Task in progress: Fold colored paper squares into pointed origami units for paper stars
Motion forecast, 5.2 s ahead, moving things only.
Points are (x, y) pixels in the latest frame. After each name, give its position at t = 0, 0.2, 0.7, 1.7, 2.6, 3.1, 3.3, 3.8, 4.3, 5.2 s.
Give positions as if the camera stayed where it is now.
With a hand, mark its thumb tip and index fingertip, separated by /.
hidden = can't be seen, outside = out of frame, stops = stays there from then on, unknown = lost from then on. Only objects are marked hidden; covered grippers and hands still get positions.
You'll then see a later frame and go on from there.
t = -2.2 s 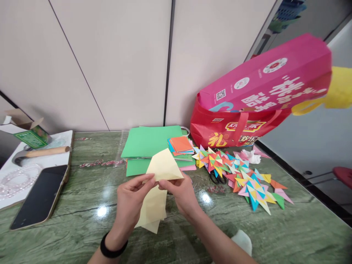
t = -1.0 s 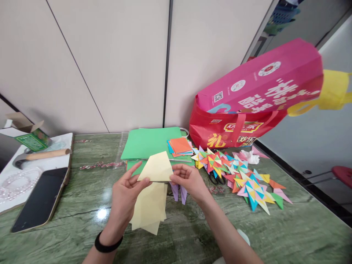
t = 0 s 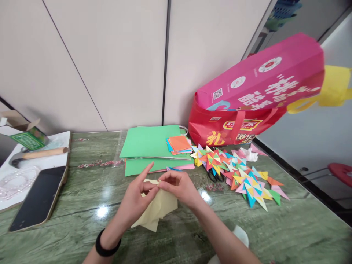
pale yellow folded paper: (163, 202) (164, 202) (160, 197) (156, 197) (157, 197) (155, 196) (155, 196) (155, 196) (156, 195) (158, 193)
left hand: (161, 187)/(153, 162) (162, 188)/(155, 163) (157, 180)/(155, 171) (154, 177)/(157, 179) (156, 180)/(158, 180) (154, 178)/(155, 181) (155, 178)/(156, 179) (156, 178)/(157, 181) (158, 180)/(159, 180) (161, 186)/(159, 189)
right hand: (158, 184)/(158, 183) (158, 184)/(160, 187) (159, 182)/(160, 179) (156, 187)/(154, 178) (157, 185)/(161, 184) (157, 189)/(156, 181) (156, 193)/(157, 181) (157, 193)/(157, 181) (158, 192)/(158, 181) (159, 190)/(161, 179)

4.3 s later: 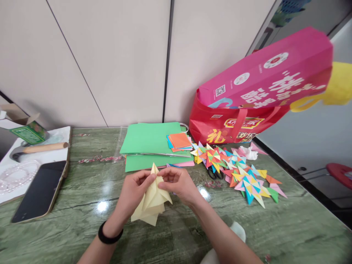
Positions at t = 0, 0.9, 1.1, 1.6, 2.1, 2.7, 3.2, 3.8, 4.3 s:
pale yellow folded paper: (156, 191) (157, 188) (157, 188) (158, 184) (160, 184) (159, 188) (160, 190) (161, 193) (163, 196)
left hand: (158, 175)/(159, 176) (161, 182)/(159, 185) (161, 181)/(158, 186) (161, 180)/(157, 186) (163, 182)/(160, 189) (164, 182)/(161, 186) (165, 184)/(162, 191) (165, 186)/(162, 194) (166, 188)/(162, 197)
right hand: (158, 187)/(158, 176) (158, 186)/(161, 175) (157, 186)/(160, 175) (157, 183)/(161, 173) (161, 177)/(161, 177) (160, 176)/(162, 176) (161, 176)/(162, 176) (162, 175)/(164, 178) (163, 173)/(166, 178)

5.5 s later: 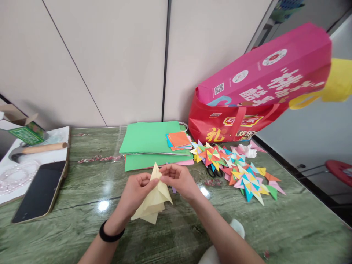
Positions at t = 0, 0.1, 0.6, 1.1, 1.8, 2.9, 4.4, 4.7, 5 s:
pale yellow folded paper: (157, 188) (157, 188) (157, 189) (159, 187) (158, 191) (158, 189) (163, 197) stops
left hand: (162, 179)/(159, 184) (162, 179)/(159, 184) (161, 178)/(158, 184) (158, 177)/(160, 176) (159, 178)/(157, 183) (160, 178)/(157, 184) (164, 182)/(160, 193) (166, 183)/(162, 196) (164, 182)/(161, 191)
right hand: (160, 179)/(161, 172) (160, 179)/(161, 172) (158, 178)/(160, 175) (160, 177)/(162, 173) (157, 181)/(161, 178) (158, 180)/(159, 178) (161, 179)/(163, 181) (161, 179)/(162, 180) (161, 174)/(160, 173)

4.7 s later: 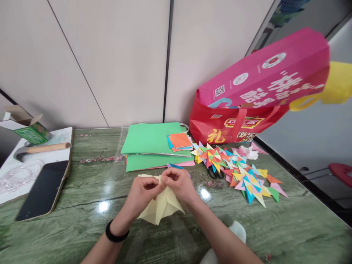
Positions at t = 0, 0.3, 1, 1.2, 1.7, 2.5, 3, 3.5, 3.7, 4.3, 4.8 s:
pale yellow folded paper: (166, 199) (165, 198) (156, 187) (156, 188) (156, 188) (144, 181) (153, 186) (154, 191) (155, 192) (156, 188) (157, 186)
left hand: (167, 184)/(163, 196) (165, 182)/(162, 191) (156, 174)/(154, 178) (156, 174)/(155, 178) (158, 175)/(158, 179) (143, 166)/(141, 170) (153, 174)/(147, 160) (158, 180)/(153, 171) (160, 182)/(154, 172) (156, 177)/(154, 179) (158, 176)/(157, 177)
right hand: (162, 179)/(163, 181) (162, 174)/(162, 174) (158, 179)/(158, 179) (157, 181)/(158, 178) (157, 179)/(159, 180) (164, 180)/(163, 181) (163, 170)/(160, 170) (160, 175)/(155, 176) (159, 178)/(156, 176) (157, 179)/(159, 176) (156, 179)/(159, 177)

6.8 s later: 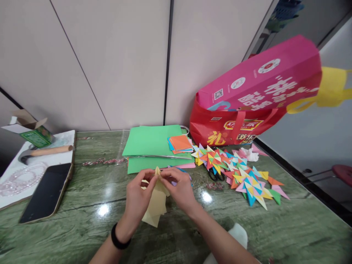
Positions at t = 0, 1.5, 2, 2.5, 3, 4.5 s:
pale yellow folded paper: (159, 183) (160, 182) (162, 180) (161, 179) hidden (163, 189)
left hand: (158, 176)/(157, 175) (159, 177)/(156, 174) (161, 178)/(162, 176) (160, 179)/(160, 180) (159, 179)/(159, 180) (166, 184)/(166, 190)
right hand: (161, 178)/(158, 178) (162, 177)/(162, 168) (163, 175)/(160, 175) (159, 178)/(156, 180) (159, 180)/(155, 181) (163, 176)/(166, 181)

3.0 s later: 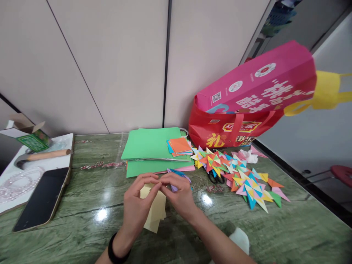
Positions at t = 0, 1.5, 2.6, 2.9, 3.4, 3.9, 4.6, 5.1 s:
pale yellow folded paper: hidden (163, 194) (159, 192) (156, 191) (156, 186) (157, 182) (162, 175) (163, 173)
left hand: (159, 184)/(159, 185) (166, 189)/(166, 195) (164, 189)/(161, 189) (161, 187)/(159, 186) (162, 187)/(160, 188) (162, 184)/(159, 178) (159, 186)/(158, 178) (160, 182)/(158, 177)
right hand: (158, 184)/(155, 185) (163, 180)/(166, 186) (160, 185)/(164, 183) (164, 184)/(161, 183) (162, 188)/(162, 187) (162, 184)/(166, 182) (167, 180)/(168, 176) (164, 178)/(171, 174)

